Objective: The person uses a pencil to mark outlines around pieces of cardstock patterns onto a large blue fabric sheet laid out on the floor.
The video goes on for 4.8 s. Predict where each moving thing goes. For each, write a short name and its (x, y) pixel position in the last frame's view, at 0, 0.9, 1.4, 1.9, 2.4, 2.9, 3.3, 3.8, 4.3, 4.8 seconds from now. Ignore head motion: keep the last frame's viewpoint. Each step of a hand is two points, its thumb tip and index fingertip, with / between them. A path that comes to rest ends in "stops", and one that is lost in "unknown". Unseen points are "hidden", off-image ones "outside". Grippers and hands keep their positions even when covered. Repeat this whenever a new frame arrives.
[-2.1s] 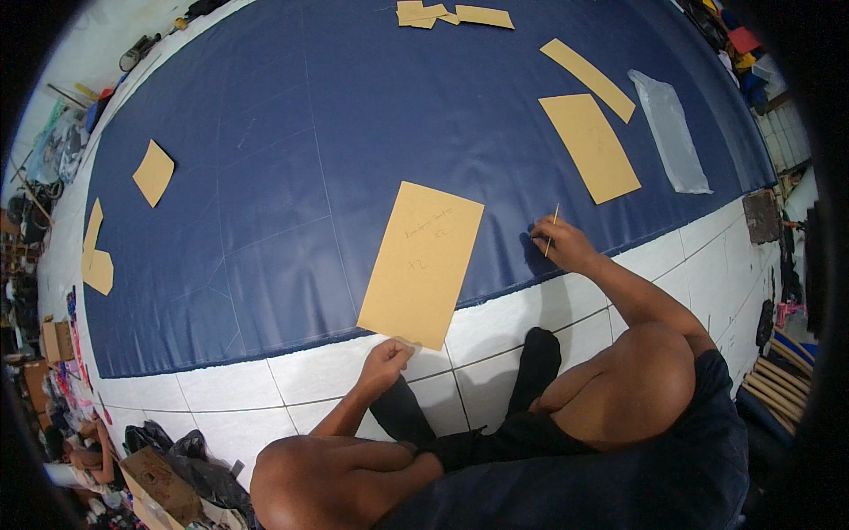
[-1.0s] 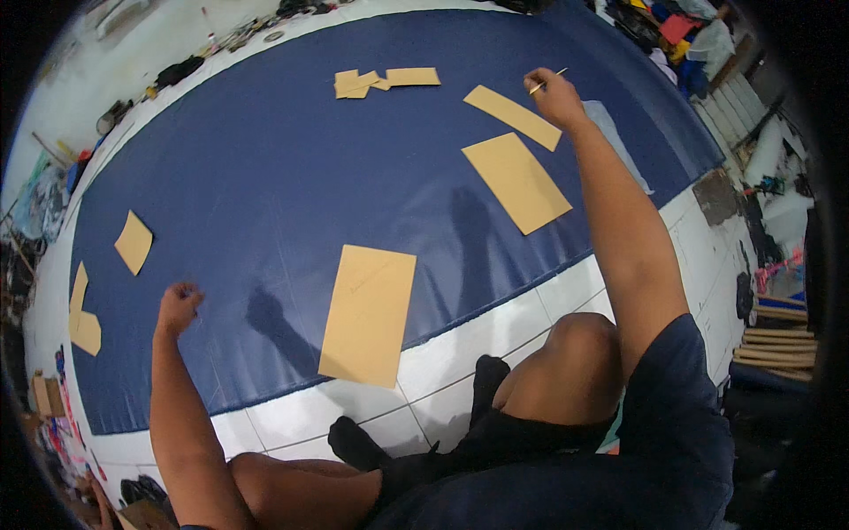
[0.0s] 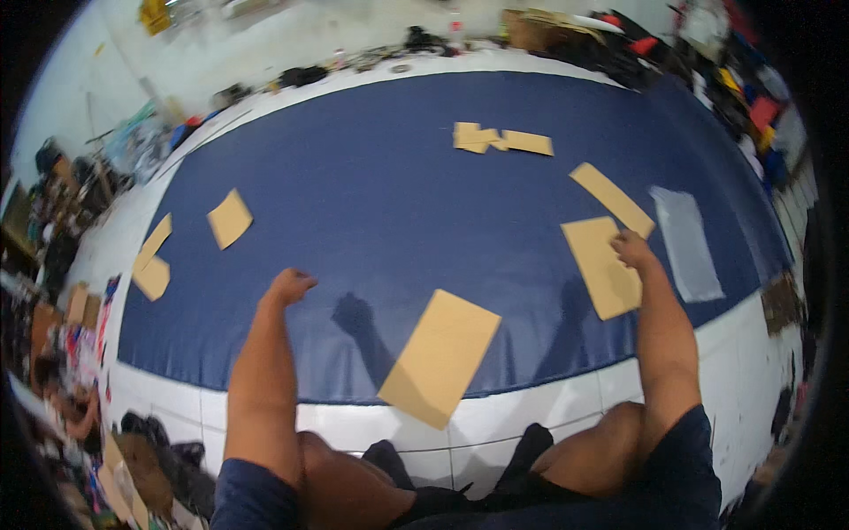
pencil: (621, 240) (614, 231) (614, 226) (614, 231) (612, 226) (608, 231) (599, 230) (608, 231) (575, 207) (488, 440)
left hand: (319, 281)/(310, 281) (316, 288)/(306, 287) (316, 289)/(308, 289) (318, 288)/(311, 288) (317, 287)/(309, 287) (317, 293)/(307, 292) (294, 289)/(289, 293) (230, 379)/(218, 370) (259, 426)/(246, 423) (237, 481)/(240, 484)
right hand: (615, 241)/(617, 240) (602, 234)/(604, 237) (602, 232)/(604, 234) (602, 231)/(604, 234) (600, 229)/(604, 232) (597, 235)/(600, 237) (586, 234)/(592, 233) (594, 239)/(598, 241) (556, 212)/(563, 205) (473, 434)/(481, 432)

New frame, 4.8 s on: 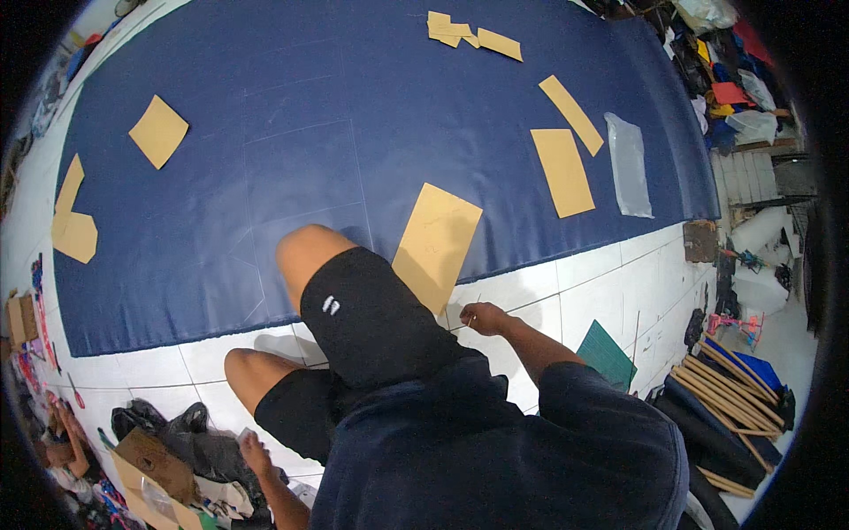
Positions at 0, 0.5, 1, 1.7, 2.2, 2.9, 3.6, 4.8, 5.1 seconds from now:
pencil: (470, 318) (445, 303) (433, 298) (441, 304) (439, 302) (440, 286) (466, 271) (466, 263) (469, 258)
left hand: (251, 433)/(253, 434) (251, 430)/(260, 430) (232, 401)/(236, 403) (244, 384)/(245, 386) (245, 383)/(244, 385) (244, 383)/(243, 387) stops
right hand: (457, 315)/(460, 311) (436, 302)/(437, 297) (422, 305)/(422, 295) (437, 306)/(435, 298) (435, 298)/(434, 293) (438, 290)/(435, 282) (445, 265)/(459, 266) (441, 257)/(457, 257) (449, 253)/(462, 254)

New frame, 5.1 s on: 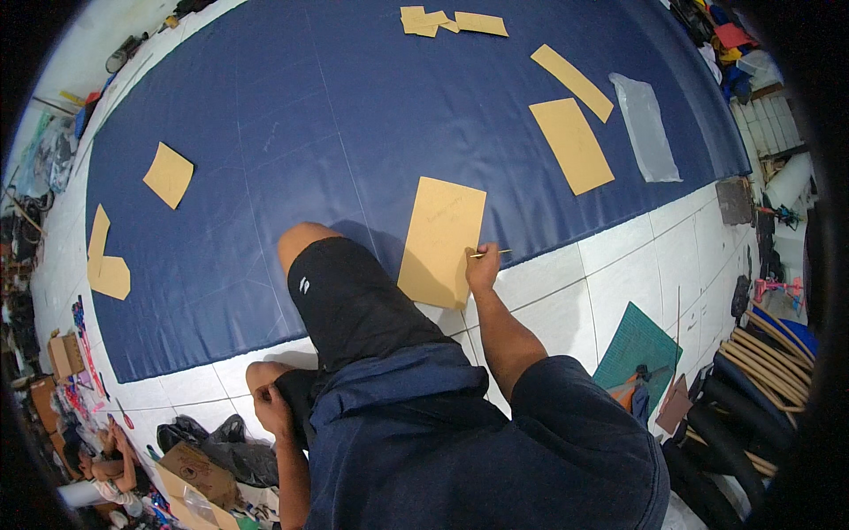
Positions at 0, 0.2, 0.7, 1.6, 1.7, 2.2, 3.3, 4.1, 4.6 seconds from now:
pencil: (488, 253) (489, 248) (491, 242) (483, 244) (491, 239) (353, 210) (107, 222) (131, 178) (156, 187)
rectangular tan cardstock pattern: (442, 241) (442, 239) (445, 237) (435, 237) (445, 223) stops
large squarish tan cardstock pattern: (98, 235) (98, 235) (98, 235) (98, 235) (98, 235) (98, 235) (97, 245) (121, 217) (144, 226)
left hand: (269, 384)/(269, 388) (269, 385)/(269, 388) (270, 385)/(269, 389) (270, 393)/(272, 396) (273, 386)/(276, 389) (198, 336)/(195, 341) (172, 296)/(167, 308) stops
right hand: (466, 250)/(480, 250) (468, 244)/(481, 244) (472, 241)/(483, 240) (467, 244)/(473, 243) (469, 244)/(473, 239) (346, 222)/(347, 218) (111, 226)/(109, 225) (127, 182)/(131, 177) (151, 188)/(151, 184)

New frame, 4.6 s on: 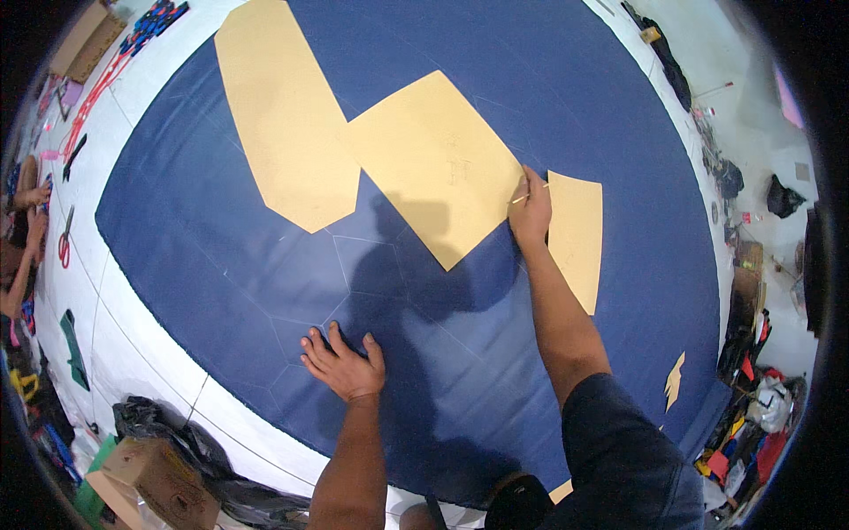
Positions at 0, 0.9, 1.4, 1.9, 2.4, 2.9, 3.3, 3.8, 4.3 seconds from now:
pencil: (529, 193) (512, 168) (439, 294) (504, 368) (509, 426) (521, 440) (536, 469) (532, 505) (533, 510)
large squarish tan cardstock pattern: (436, 166) (424, 201) (431, 201) (467, 302) (488, 372) (507, 417) (516, 423) stops
left hand: (364, 336)/(329, 324) (361, 336)/(325, 324) (362, 336)/(326, 324) (353, 333)/(322, 322) (347, 327)/(314, 317) (312, 330)/(287, 308) (392, 500)/(388, 496) (345, 514)/(328, 507) outside
right hand: (524, 178)/(524, 167) (487, 170)/(491, 152) (417, 301)/(420, 277) (479, 376)/(481, 360) (491, 430)/(493, 416) (500, 446)/(512, 427) (532, 469)/(540, 458) (532, 503)/(533, 499) (533, 508)/(537, 507)

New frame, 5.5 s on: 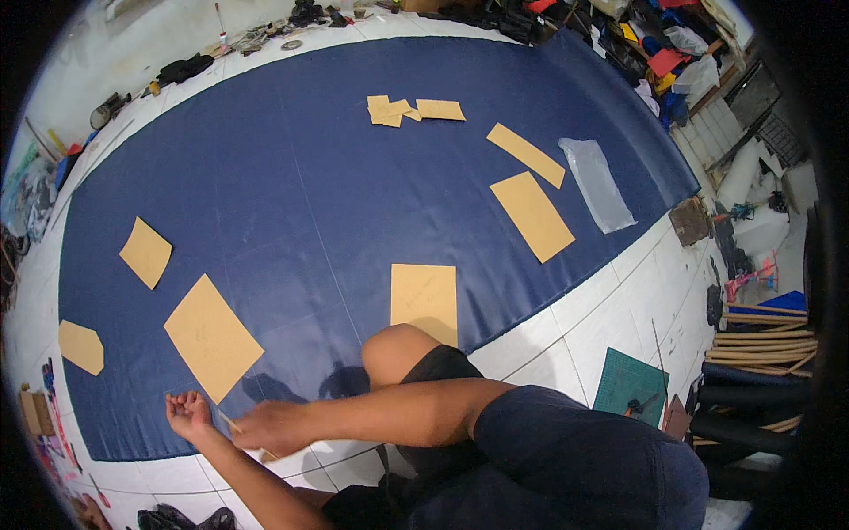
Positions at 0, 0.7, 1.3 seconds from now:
pencil: (243, 433) (235, 487) (251, 488)
left hand: (165, 398)/(166, 397) (169, 435)/(172, 435) (178, 426)/(181, 425)
right hand: (261, 457)/(249, 442) (280, 506)/(252, 493) (287, 502)/(262, 492)

